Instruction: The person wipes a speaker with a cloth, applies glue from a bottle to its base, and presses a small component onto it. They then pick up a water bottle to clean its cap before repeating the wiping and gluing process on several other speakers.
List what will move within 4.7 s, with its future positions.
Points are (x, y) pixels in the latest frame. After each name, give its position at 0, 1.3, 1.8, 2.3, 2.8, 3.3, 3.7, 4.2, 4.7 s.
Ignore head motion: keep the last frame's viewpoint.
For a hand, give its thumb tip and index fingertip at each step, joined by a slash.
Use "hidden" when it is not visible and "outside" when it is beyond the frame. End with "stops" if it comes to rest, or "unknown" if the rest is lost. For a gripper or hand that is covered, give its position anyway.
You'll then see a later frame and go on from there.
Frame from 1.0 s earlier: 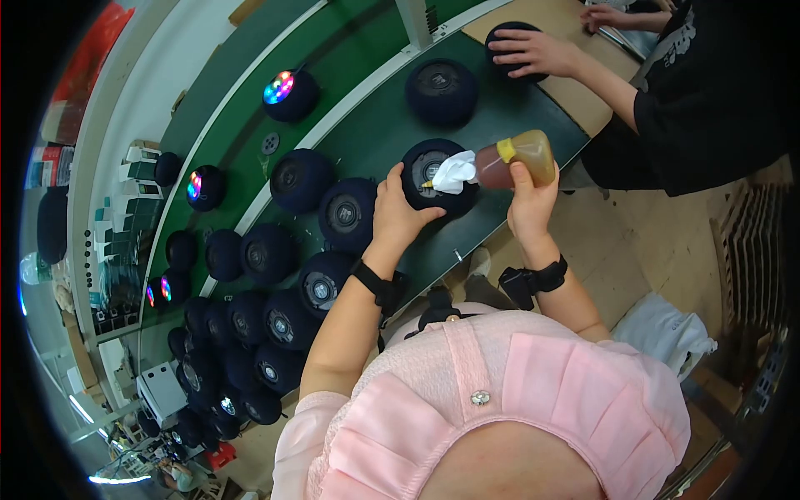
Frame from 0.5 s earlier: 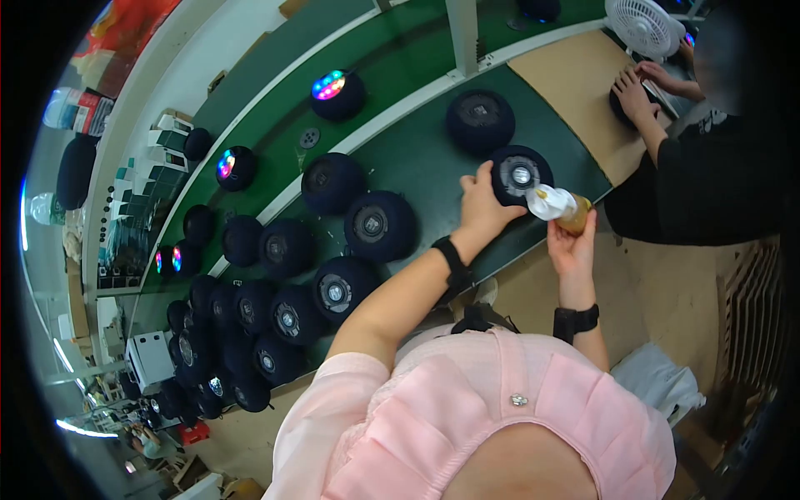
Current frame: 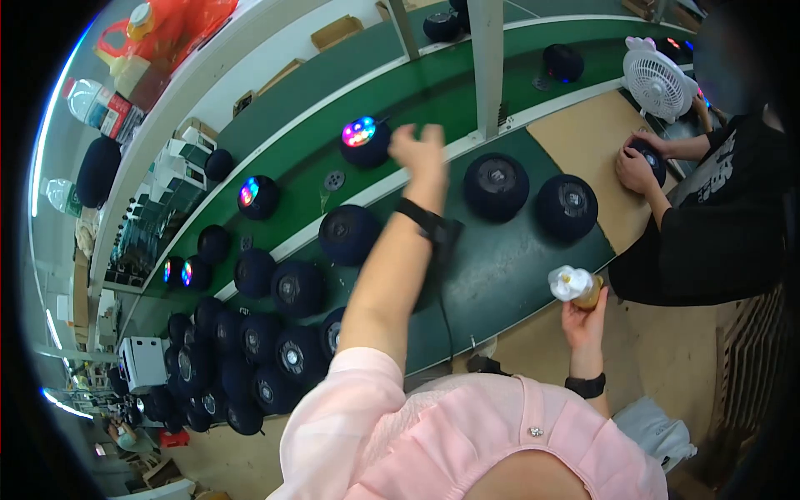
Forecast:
amber glue bottle with cloth-wrapped nozzle: (581, 289) (558, 277) (552, 246) (550, 253) (535, 237) (515, 267) (518, 278) (541, 264) (553, 269)
round navy fabric speaker: (366, 141) (469, 267) (478, 267) (480, 268) (479, 271) (475, 271) (477, 275) stops
left hand: (432, 135)/(414, 134) (467, 296)/(456, 251) (474, 286)/(448, 239) (455, 247)/(455, 239) (445, 245)/(439, 233) (446, 243)/(439, 233) (450, 245)/(445, 236) (449, 246)/(445, 237) (472, 285)/(452, 257)
right hand: (606, 287)/(587, 280) (588, 274)/(565, 267) (570, 245)/(572, 234) (574, 249)/(557, 243) (537, 236)/(560, 227) (492, 275)/(540, 252) (492, 287)/(543, 267) (547, 267)/(569, 255) (580, 270)/(562, 261)

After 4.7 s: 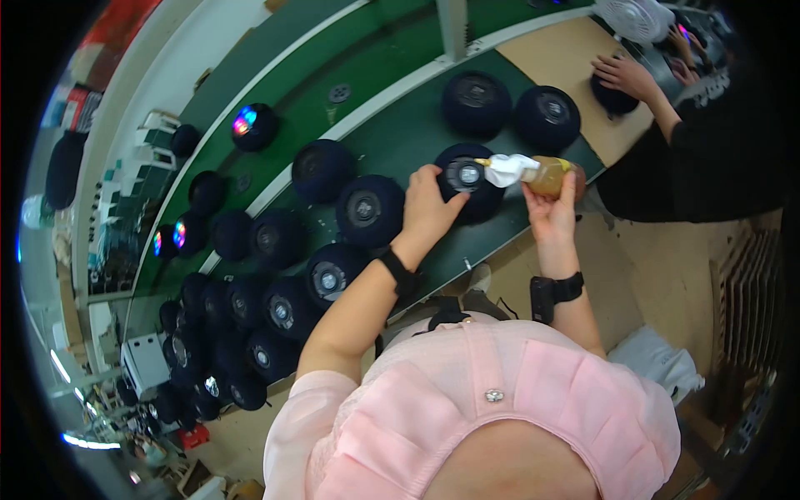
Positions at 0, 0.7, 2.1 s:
amber glue bottle with cloth-wrapped nozzle: (545, 175) (560, 175) (543, 157)
left hand: (462, 195)/(437, 169) (449, 169)/(439, 155) (444, 172)/(435, 155)
right hand: (573, 172)/(553, 168) (582, 175)/(576, 167) (540, 158)/(569, 145)

